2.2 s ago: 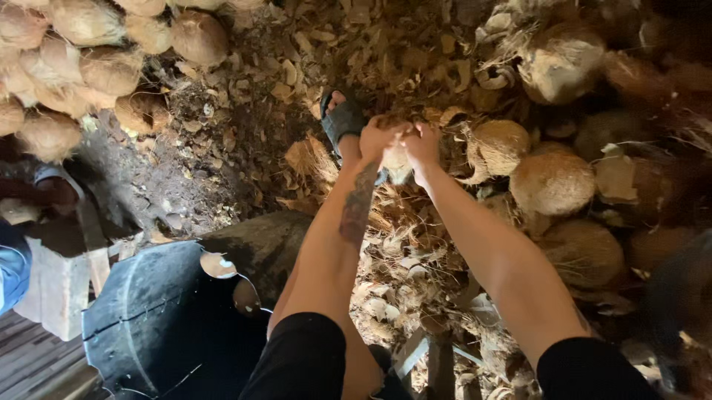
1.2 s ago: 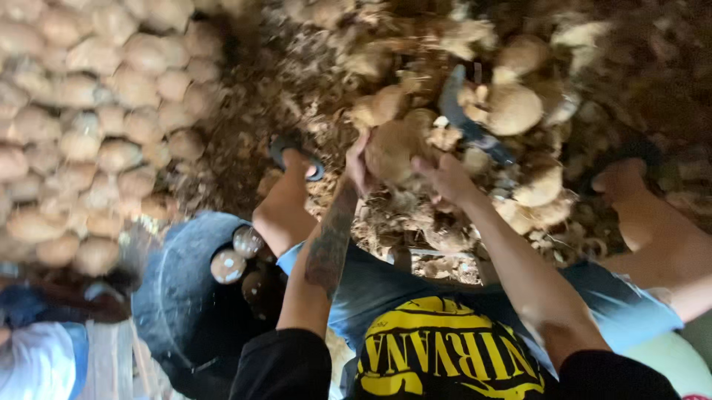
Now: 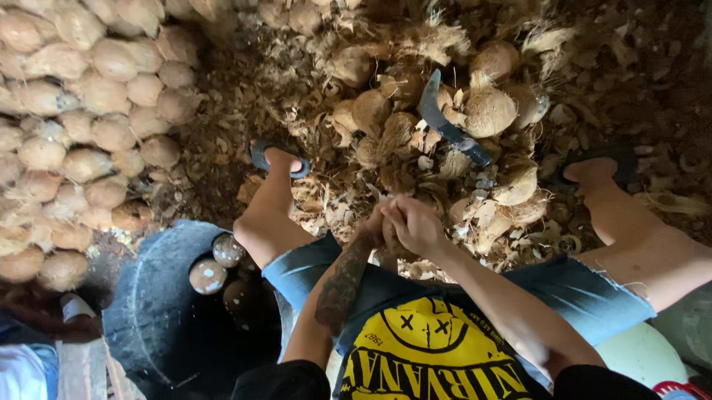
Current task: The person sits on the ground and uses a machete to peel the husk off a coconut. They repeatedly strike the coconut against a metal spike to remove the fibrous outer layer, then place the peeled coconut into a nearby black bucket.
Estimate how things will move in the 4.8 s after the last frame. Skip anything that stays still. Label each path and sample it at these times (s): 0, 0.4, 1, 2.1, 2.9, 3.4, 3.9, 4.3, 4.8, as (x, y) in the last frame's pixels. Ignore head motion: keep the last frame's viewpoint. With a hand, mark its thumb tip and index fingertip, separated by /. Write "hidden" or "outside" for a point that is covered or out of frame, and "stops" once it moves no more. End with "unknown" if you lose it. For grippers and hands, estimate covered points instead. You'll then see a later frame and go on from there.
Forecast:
brown coconut: (394, 231) (404, 232) (394, 220) (422, 242) (446, 208) (392, 199) (404, 203) (405, 198) (396, 198)
tuft of coconut husk fiber: hidden (427, 201) (556, 148) (458, 214) (532, 134) (585, 14) (457, 34) stops
left hand: (399, 209)/(409, 183) (400, 205)/(427, 185) (392, 228)/(399, 195) (407, 217)/(440, 190) (420, 205)/(451, 179) (368, 191)/(396, 182) (386, 189)/(408, 187) (383, 183)/(403, 185) (377, 181)/(395, 182)
right hand: (381, 213)/(393, 226) (444, 162)/(422, 187) (621, 121)/(602, 123) (449, 176)/(454, 230) (628, 100)/(595, 125) outside (480, 58)/(506, 21) (456, 130)/(464, 126) (434, 170)/(451, 159)

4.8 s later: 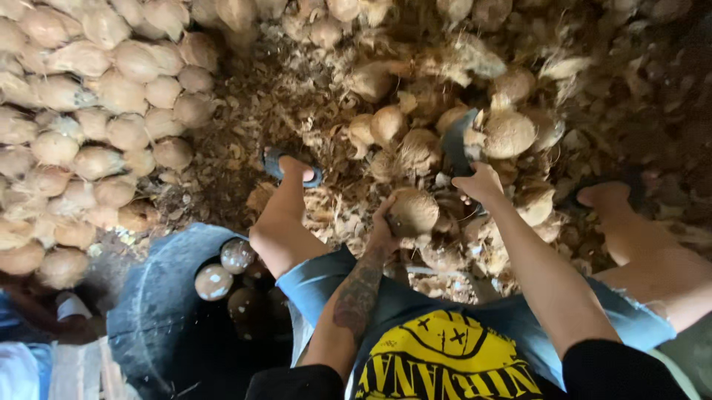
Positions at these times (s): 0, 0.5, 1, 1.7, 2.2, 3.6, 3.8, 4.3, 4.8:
brown coconut: (412, 212) (425, 203) (386, 204) (386, 204) (390, 205) (388, 212) (389, 206) (395, 212) (393, 203)
curved machete: (458, 153) (463, 192) (479, 192) (456, 224) (448, 240) (430, 252) (454, 240) (424, 246) (450, 253)
left hand: (395, 195)/(411, 196) (400, 171)/(425, 174) (363, 182)/(380, 176) (359, 191)/(386, 186) (368, 188)/(386, 188) (372, 192)/(389, 189) (370, 191)/(388, 189) (380, 191)/(397, 190) (373, 194)/(394, 192)
right hand: (450, 188)/(467, 178) (444, 214)/(441, 223) (444, 238)/(456, 237) (440, 282)/(447, 289) (435, 268)/(444, 270) (436, 290)/(438, 287) (446, 308)/(451, 315) (438, 291)/(443, 304) (442, 291)/(441, 290)

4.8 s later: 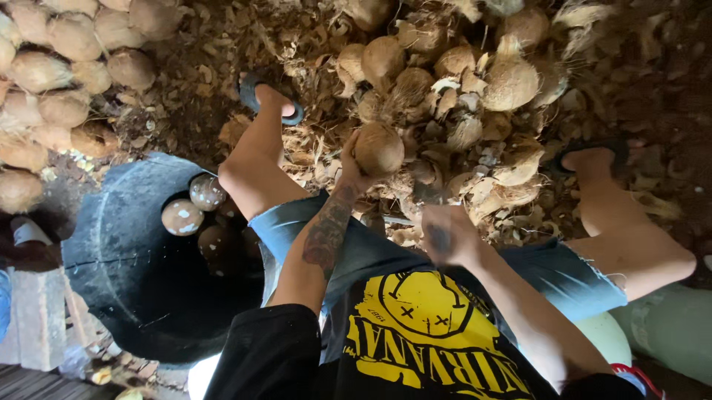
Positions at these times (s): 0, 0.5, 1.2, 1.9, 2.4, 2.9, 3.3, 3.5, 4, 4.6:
curved machete: (432, 206) (498, 280) (495, 273) (407, 190) (461, 250) (597, 232) (421, 174) (502, 213) (483, 165) (415, 185)
right hand: (419, 243)/(418, 242) (431, 247)/(436, 250) (417, 248)/(433, 254) (422, 243)/(423, 234) (424, 240)/(426, 243) (447, 234)/(452, 235) (428, 235)/(425, 235) (437, 237)/(435, 238) (452, 208)/(457, 222) (425, 243)/(429, 242)

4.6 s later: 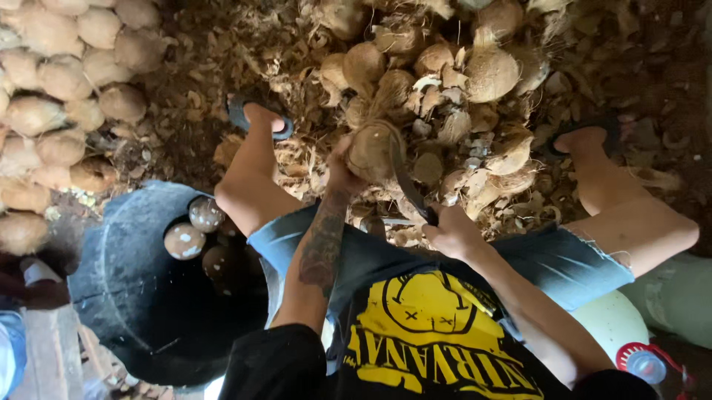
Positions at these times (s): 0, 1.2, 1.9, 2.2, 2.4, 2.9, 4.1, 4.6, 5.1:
brown coconut: (376, 152) (371, 150) (364, 145) (366, 148) (376, 144) (369, 144) (377, 143) (372, 154) (377, 158)
curved machete: (407, 183) (437, 207) (407, 165) (395, 175) (408, 181) (396, 173) (432, 200) (498, 203) (438, 181)
left hand: (342, 136)/(372, 130) (343, 136)/(367, 131) (335, 136)/(349, 129) (351, 137)/(354, 128) (340, 135)/(364, 131) (361, 135)/(347, 126) (355, 133)/(362, 121) (342, 133)/(368, 132) (345, 140)/(372, 134)
right hand: (423, 240)/(427, 238) (424, 223)/(428, 212) (389, 229)/(399, 254) (405, 226)/(412, 219) (415, 230)/(417, 233) (405, 226)/(410, 221) (403, 236)/(409, 224) (434, 239)/(442, 238) (429, 214)/(431, 230)

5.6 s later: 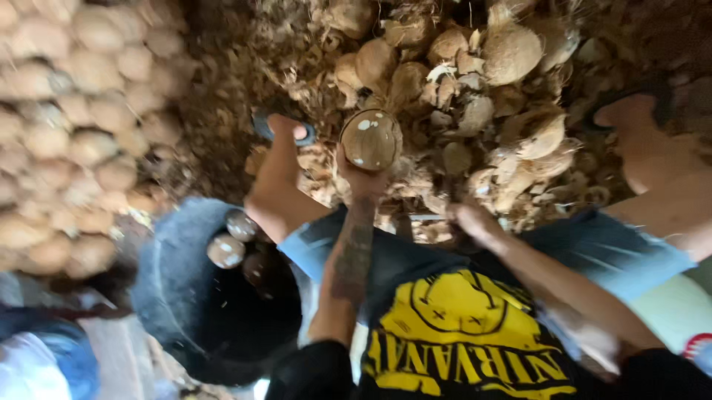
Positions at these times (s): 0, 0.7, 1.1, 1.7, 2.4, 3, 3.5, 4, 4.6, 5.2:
brown coconut: (370, 140) (386, 151) (389, 148) (388, 149) (380, 146) (391, 153) (393, 148) (390, 141) (386, 149) (394, 152)
curved machete: (456, 189) (461, 187) (425, 170) (434, 171) (447, 197) (443, 190) (452, 176) (438, 178) (602, 281) (444, 193)
left hand: (339, 146)/(361, 133) (357, 145)/(377, 127) (371, 143)/(378, 132) (364, 137)/(380, 135) (354, 135)/(376, 133) (386, 144)/(382, 135) (399, 149)/(378, 118) (382, 145)/(375, 128) (357, 131)/(380, 136) (386, 136)/(386, 125)
right hand: (437, 207)/(439, 217) (451, 224)/(457, 245) (443, 227)/(446, 221) (439, 223)/(444, 223) (443, 225)/(450, 231) (446, 227)/(450, 233) (443, 250)/(448, 252) (450, 237)/(456, 241) (462, 249)/(462, 246) (441, 245)/(448, 254)

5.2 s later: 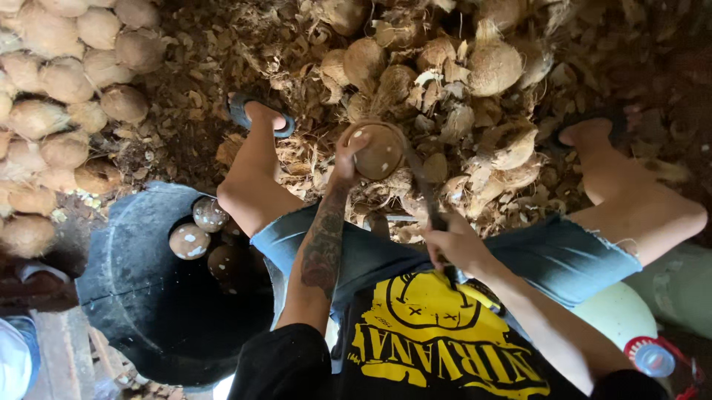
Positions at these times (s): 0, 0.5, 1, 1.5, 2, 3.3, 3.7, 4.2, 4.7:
curved machete: (426, 194) (417, 185) (403, 175) (487, 260) (481, 174) (435, 210) (474, 170) (446, 200) (406, 176)
left hand: (371, 134)/(370, 123) (366, 132)/(369, 129) (352, 130)/(363, 132) (355, 133)/(372, 137) (351, 131)/(372, 136) (352, 134)/(371, 138) (355, 132)/(375, 133) (367, 139)/(382, 136) (356, 141)/(371, 141)
right hand: (419, 244)/(426, 254) (421, 229)/(426, 227) (423, 219)/(426, 220) (429, 230)/(434, 239) (436, 225)/(439, 233) (423, 214)/(422, 211) (437, 221)/(443, 221) (438, 233)/(441, 243) (416, 240)/(418, 242)

